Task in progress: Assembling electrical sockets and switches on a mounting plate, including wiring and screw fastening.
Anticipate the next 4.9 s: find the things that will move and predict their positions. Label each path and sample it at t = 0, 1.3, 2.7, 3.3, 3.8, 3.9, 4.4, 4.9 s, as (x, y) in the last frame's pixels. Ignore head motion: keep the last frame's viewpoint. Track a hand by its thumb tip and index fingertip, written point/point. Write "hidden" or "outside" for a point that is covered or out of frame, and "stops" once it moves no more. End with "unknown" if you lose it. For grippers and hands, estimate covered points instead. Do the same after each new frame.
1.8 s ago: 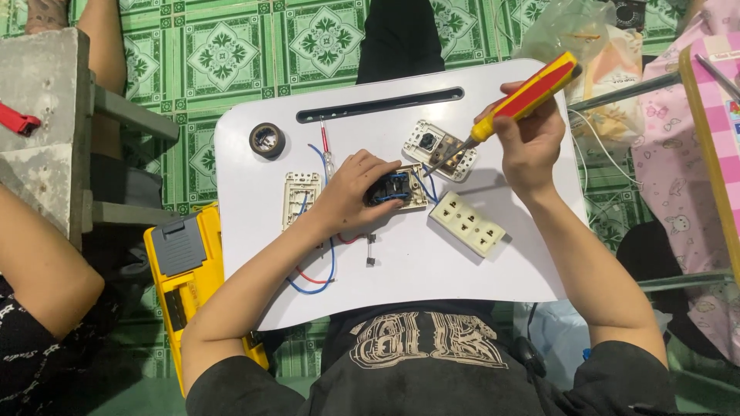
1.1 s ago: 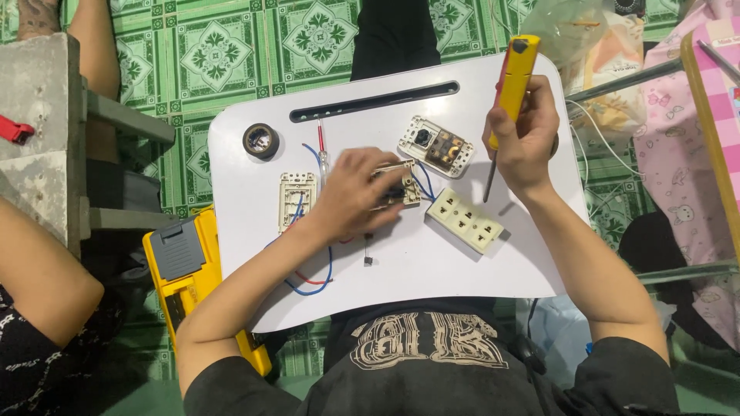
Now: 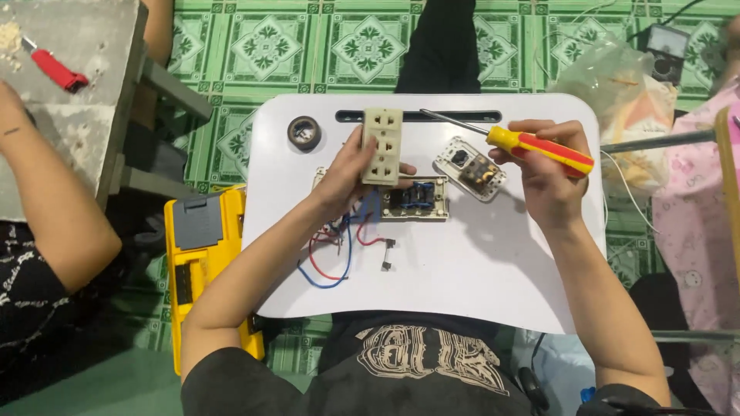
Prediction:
yellow and red screwdriver: (512, 141) (474, 163) (476, 165) (473, 159) (469, 161) (471, 159) stops
left hand: (374, 141)/(392, 132) (374, 154)/(378, 111) (382, 157)/(380, 111) (382, 157)/(379, 110) (376, 153)/(371, 108) (376, 154)/(371, 108) (382, 158)/(376, 110) (383, 160)/(378, 111)
right hand: (523, 155)/(541, 139) (501, 170)/(485, 152) (512, 163)/(495, 161) (515, 163)/(516, 119) (510, 158)/(516, 110) (504, 155)/(520, 110) (502, 161)/(532, 106) (511, 158)/(520, 121)

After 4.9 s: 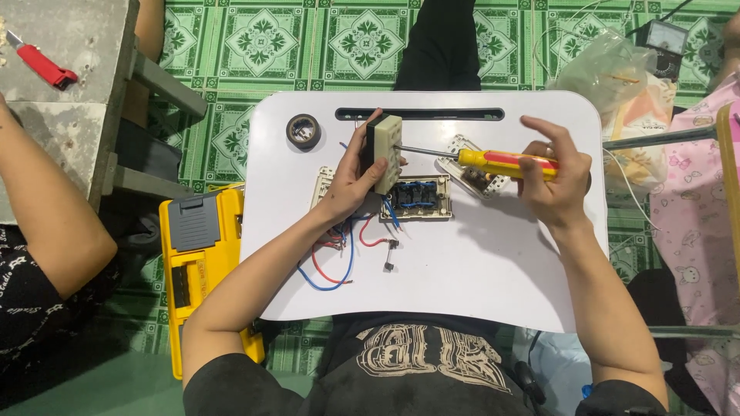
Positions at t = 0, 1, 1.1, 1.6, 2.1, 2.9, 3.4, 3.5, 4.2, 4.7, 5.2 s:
yellow and red screwdriver: (481, 159) (484, 155) (483, 157) (482, 157) (482, 157) (487, 163) (488, 156) (487, 157) (520, 168) (527, 187) (559, 153)
cream triple socket cover: (387, 153) (388, 153) (388, 153) (387, 151) (388, 154) (392, 156) (390, 154) (391, 154) (408, 192) (458, 229) (460, 231)
black socket base with blue wires: (369, 147) (370, 147) (370, 148) (369, 147) (370, 148) (373, 151) (372, 148) (372, 148) (375, 183) hidden hidden
left hand: (386, 160)/(380, 109) (386, 159)/(379, 109) (386, 160)/(379, 109) (385, 157)/(378, 108) (386, 158)/(378, 108) (388, 163)/(382, 111) (387, 161)/(380, 110) (388, 161)/(381, 110) (408, 210)/(398, 154) (454, 253)/(451, 221) (452, 239)/(451, 229)
right hand: (518, 157)/(526, 119) (513, 162)/(534, 109) (527, 152)/(529, 116) (519, 154)/(522, 124) (510, 161)/(527, 114) (519, 162)/(543, 113) (516, 158)/(533, 117) (521, 154)/(529, 121) (541, 174)/(566, 132) (550, 196)/(560, 140) (598, 132)/(603, 103)

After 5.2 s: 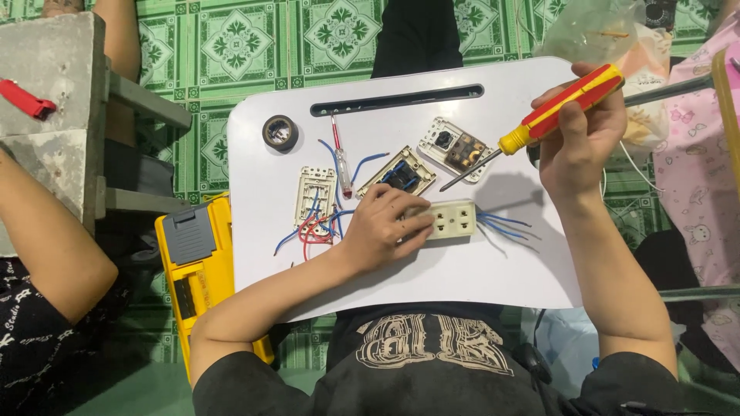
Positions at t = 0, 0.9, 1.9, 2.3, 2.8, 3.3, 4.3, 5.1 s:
yellow and red screwdriver: (534, 128) (522, 129) (519, 129) (521, 130) (521, 127) (510, 154) (474, 192) (468, 176)
left hand: (434, 228)/(432, 218) (428, 234)/(421, 230) (413, 223)/(415, 227) (417, 208)/(405, 209) (272, 124)/(270, 129) (416, 219)/(410, 201) (428, 234)/(438, 212) (431, 232)/(441, 211)
right hand: (570, 102)/(575, 70) (554, 101)/(559, 72) (546, 101)/(552, 75) (551, 101)/(557, 73) (550, 99)/(556, 72) (520, 133)/(526, 94) (457, 219)/(487, 157) (482, 172)/(488, 163)

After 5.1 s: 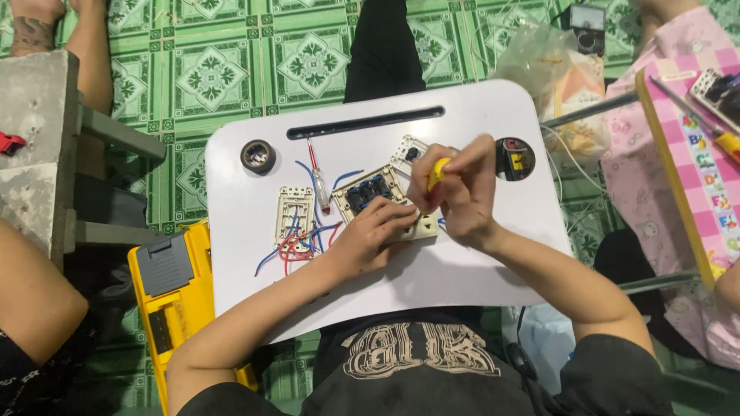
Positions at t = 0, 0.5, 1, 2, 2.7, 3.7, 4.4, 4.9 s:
yellow and red screwdriver: (435, 179) (429, 196) (438, 195) (436, 194) (430, 191) (429, 191) (420, 200) (434, 191)
left hand: (408, 241)/(416, 219) (411, 238)/(417, 219) (411, 237)/(419, 217) (411, 236)/(415, 219) (409, 237)/(412, 219) (411, 235)/(413, 218) (417, 222)/(402, 224) (427, 226)/(411, 218)
right hand: (447, 175)/(450, 166) (443, 202)/(425, 182) (464, 196)/(433, 177) (459, 210)/(422, 186) (450, 211)/(402, 176) (452, 201)/(408, 191) (438, 214)/(404, 173) (402, 212)/(407, 181)

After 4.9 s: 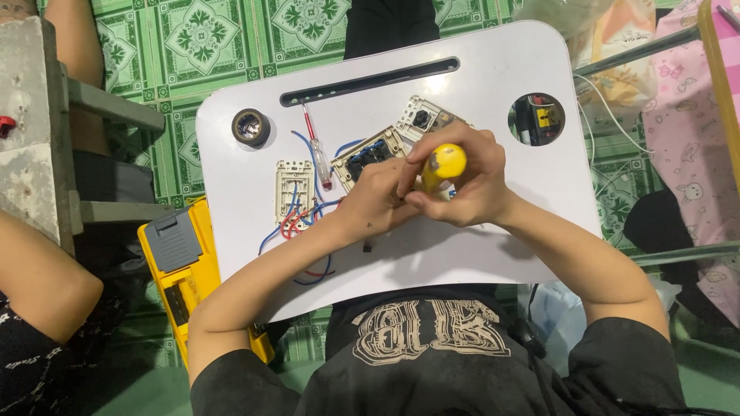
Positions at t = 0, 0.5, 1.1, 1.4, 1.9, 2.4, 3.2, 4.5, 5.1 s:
yellow and red screwdriver: (439, 169) (453, 182) (463, 179) (556, 122) (522, 116) (529, 101) (521, 68) (525, 70) (531, 70)
cream triple socket cover: hidden hidden hidden (412, 203) (412, 203) (412, 203) (430, 202) (360, 112) (350, 114)
black socket base with blue wires: hidden hidden hidden hidden hidden hidden hidden (412, 200) (428, 210)
left hand: (435, 202)/(417, 193) (425, 198)/(416, 188) (429, 191)/(433, 180) (363, 145)/(371, 145) (244, 120)/(250, 115) (402, 194)/(395, 164) (449, 222)/(418, 185) (367, 121)/(361, 101) (427, 231)/(427, 190)
right hand: (403, 194)/(407, 158) (410, 194)/(411, 158) (422, 189)/(418, 159) (525, 94)/(536, 87) (500, 93)/(507, 87) (517, 68)/(519, 66) (530, 25)/(527, 39) (534, 27)/(528, 44) (554, 28)/(530, 40)

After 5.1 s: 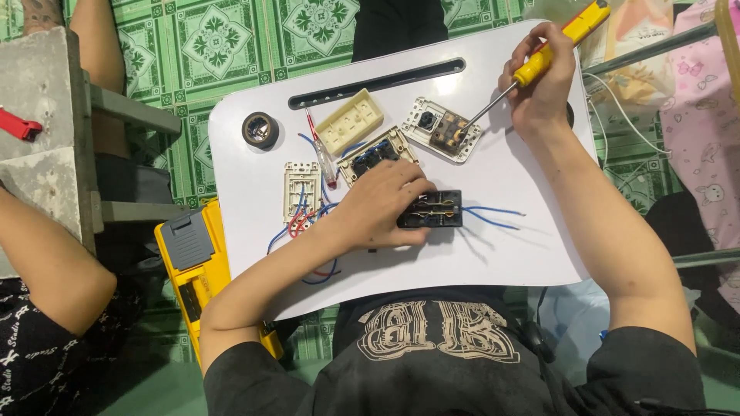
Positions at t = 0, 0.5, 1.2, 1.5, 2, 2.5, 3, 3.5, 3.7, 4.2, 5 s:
yellow and red screwdriver: (533, 68) (516, 26) (437, 122) (439, 129) (433, 128) (432, 136) (434, 140) (428, 141) (429, 148) (427, 139) (428, 136)
black socket base with blue wires: (429, 209) (334, 140) (338, 145) (335, 153) stops
left hand: (428, 230)/(428, 189) (343, 140)/(329, 113) (333, 147)/(329, 112) (341, 160)/(331, 121) (335, 156)/(323, 112) stops
right hand: (555, 26)/(532, 39) (553, 38)/(544, 34) (468, 136)/(468, 104) (460, 140)/(464, 116) (465, 118)/(451, 119) (465, 121)/(446, 124) (461, 140)/(448, 120) (445, 150)/(437, 133) (459, 138)/(439, 103) (471, 109)/(448, 89) (464, 119)/(453, 76)

